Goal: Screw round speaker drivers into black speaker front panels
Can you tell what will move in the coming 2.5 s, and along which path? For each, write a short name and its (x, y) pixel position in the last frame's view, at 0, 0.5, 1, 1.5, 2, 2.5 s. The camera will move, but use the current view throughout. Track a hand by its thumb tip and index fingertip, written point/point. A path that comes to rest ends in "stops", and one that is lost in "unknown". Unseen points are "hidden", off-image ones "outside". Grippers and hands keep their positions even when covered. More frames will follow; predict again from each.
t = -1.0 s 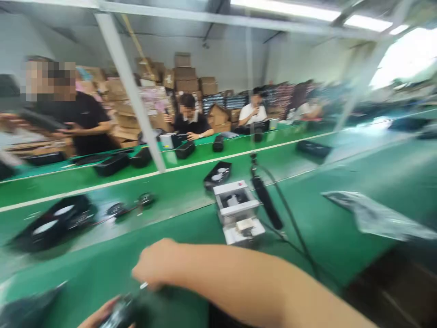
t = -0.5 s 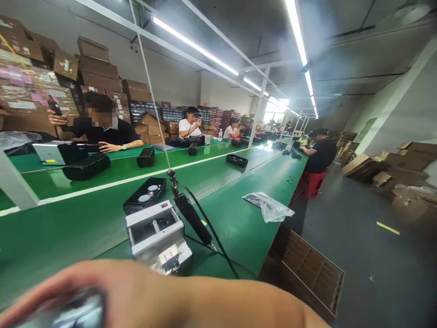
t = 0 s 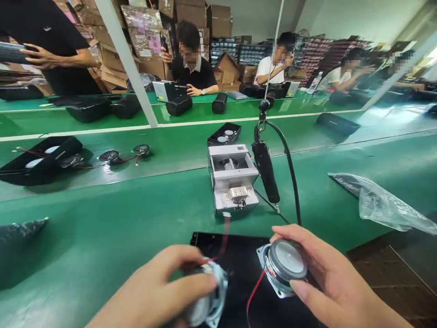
round speaker driver with red wire: (181, 256) (222, 255) stops
round speaker driver with red wire: (284, 264) (298, 277) (305, 260) (262, 266) (249, 262) (250, 260)
right hand: (294, 275)/(279, 234) (314, 300)/(289, 248) (316, 274)/(302, 241) (271, 277)/(258, 253) (254, 281)/(244, 253) (252, 284)/(243, 249)

